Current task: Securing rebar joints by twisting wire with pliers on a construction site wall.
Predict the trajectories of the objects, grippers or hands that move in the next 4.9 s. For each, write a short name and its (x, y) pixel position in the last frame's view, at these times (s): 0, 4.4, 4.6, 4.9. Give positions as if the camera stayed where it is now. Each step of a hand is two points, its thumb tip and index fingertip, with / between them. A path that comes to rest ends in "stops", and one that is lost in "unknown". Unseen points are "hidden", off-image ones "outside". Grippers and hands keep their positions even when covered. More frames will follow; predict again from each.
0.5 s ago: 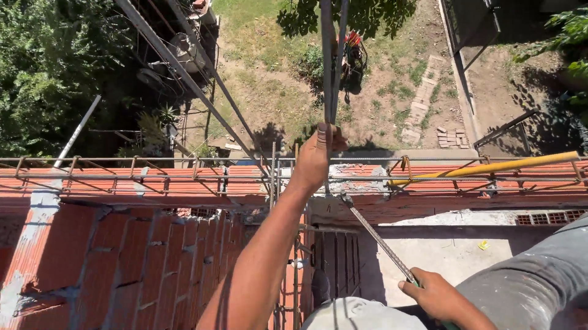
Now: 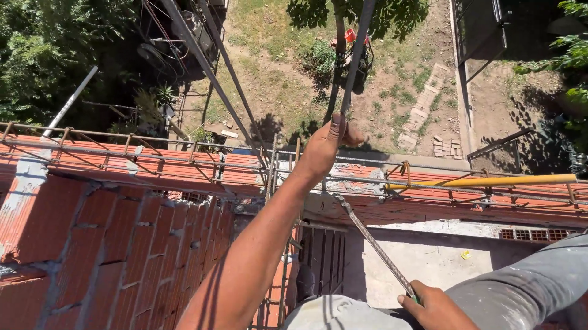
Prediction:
rebar bending tool with green handle: (384, 258) hidden (327, 302) (299, 299)
left hand: (339, 119)/(356, 140) (226, 250)/(228, 252) (240, 288)/(245, 289) (236, 306)/(242, 299)

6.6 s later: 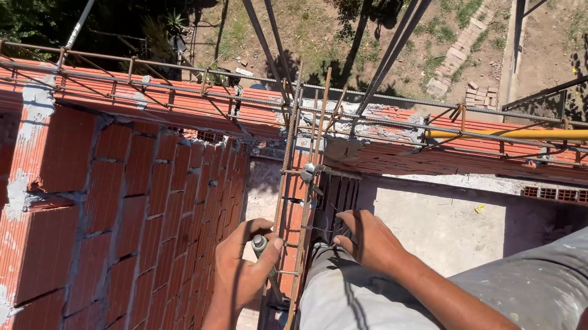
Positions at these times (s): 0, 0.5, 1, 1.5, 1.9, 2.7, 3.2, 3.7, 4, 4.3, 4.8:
rebar bending tool with green handle: (267, 266) (290, 263) stops
thin tie wire with coiled end: (326, 233) (317, 232) (308, 229) (343, 221) (369, 235) (394, 248) (398, 268) (390, 303) (408, 265) (414, 250) (422, 256)
left hand: (280, 245)/(272, 227) (329, 281)/(324, 266) (302, 230)/(291, 214) (339, 222)/(338, 218) (360, 241)/(371, 238) (403, 249)/(402, 248) (396, 268)/(390, 276) (392, 302)/(366, 302) (397, 254)/(388, 260) (395, 233)/(396, 243) (402, 242)/(405, 252)
right hand: (331, 242)/(336, 223) (319, 233)/(317, 229) (311, 235)/(312, 237) (345, 232)/(340, 229) (378, 245)/(373, 249) (386, 255)/(397, 266) (402, 282)/(394, 290) (393, 304)/(414, 325) (422, 276)/(428, 297) (436, 257)/(429, 274) (452, 251)/(436, 256)

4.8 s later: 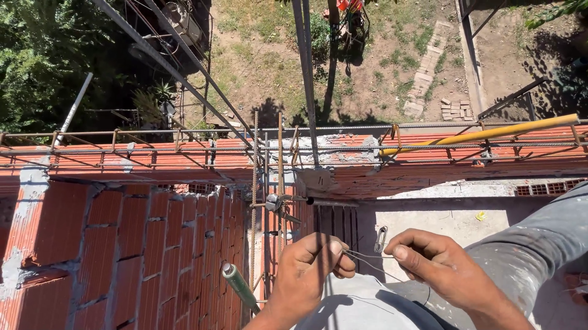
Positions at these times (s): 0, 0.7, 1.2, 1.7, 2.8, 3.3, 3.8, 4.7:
thin tie wire with coiled end: (369, 258) (420, 266) (432, 248) (426, 213) (405, 253) (415, 253) (432, 266) (409, 224)
left hand: (339, 246)/(348, 255) (386, 268)/(349, 285) (400, 248)/(364, 245) (409, 203)/(416, 180) (378, 248)/(363, 254) (376, 256)/(356, 263) (451, 276)/(422, 273) (411, 194)/(434, 199)
right hand: (396, 249)/(387, 256) (462, 265)/(457, 260) (464, 251)/(459, 248) (440, 231)/(431, 228) unknown

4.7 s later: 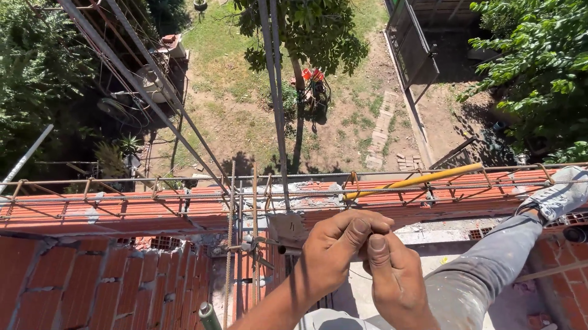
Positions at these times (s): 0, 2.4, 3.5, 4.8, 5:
thin tie wire with coiled end: (369, 252) (350, 268) (328, 253) (322, 225) (317, 221)
left hand: (366, 223)/(385, 228) (296, 223)/(309, 229) (290, 225)/(299, 225) (310, 206)/(311, 205) (306, 207)/(311, 206)

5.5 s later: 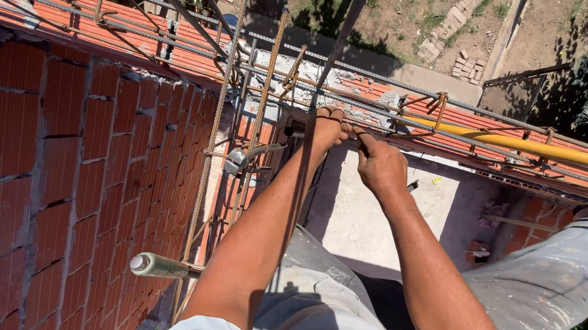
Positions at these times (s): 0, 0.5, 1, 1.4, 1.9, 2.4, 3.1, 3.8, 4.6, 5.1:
thin tie wire with coiled end: (351, 126) (339, 122) (341, 122) (338, 118) (339, 117) (337, 116) (320, 91) (318, 85) (315, 86) (323, 94)
left hand: (343, 110)/(346, 116) (317, 109)/(315, 110) (309, 110)/(312, 91) (307, 109)/(310, 86) (316, 109)/(312, 88) (320, 99)/(312, 89) (316, 107)/(312, 87) (316, 104)/(312, 88) (316, 106)/(310, 84) (318, 115)/(313, 118)
right hand: (362, 149)/(356, 135) (356, 148)/(349, 140) (356, 141)/(349, 129) (358, 133)/(351, 124) (357, 128)/(347, 121) (349, 133)/(342, 123) (320, 80)/(319, 88) (322, 75)/(315, 65) (317, 72)/(308, 74) (329, 85)/(322, 84)

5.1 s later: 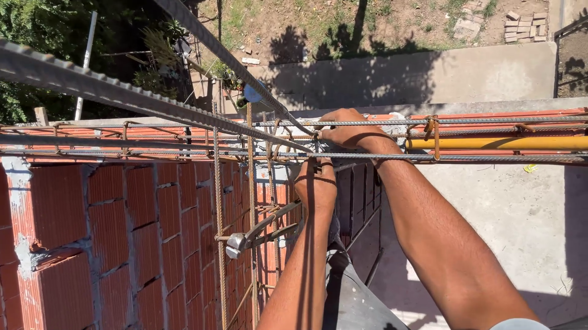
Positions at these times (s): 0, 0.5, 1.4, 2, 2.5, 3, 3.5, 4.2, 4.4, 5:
thin tie wire with coiled end: (317, 143) (319, 139) (321, 143) (334, 141) (311, 155) stops
long-handled steel pincer pliers: (261, 231) (261, 231) (261, 231) (261, 231) (261, 231) (251, 241) outside (392, 217) (383, 195) (379, 181)
left hand: (322, 161)/(321, 164) (329, 156)/(330, 152) (320, 154)/(326, 143) (345, 146)/(343, 148) (370, 250)/(372, 244) outside outside (348, 180)/(353, 181) (350, 168)/(355, 170) (342, 168)/(356, 172)
right hand: (324, 131)/(319, 130) (324, 127)/(320, 137) (342, 154)/(326, 145) (343, 168)/(341, 161) (343, 258)/(344, 250) (233, 243)/(252, 237) outside/(387, 323) (413, 251)/(405, 214) (403, 229)/(403, 213) (403, 216)/(417, 217)

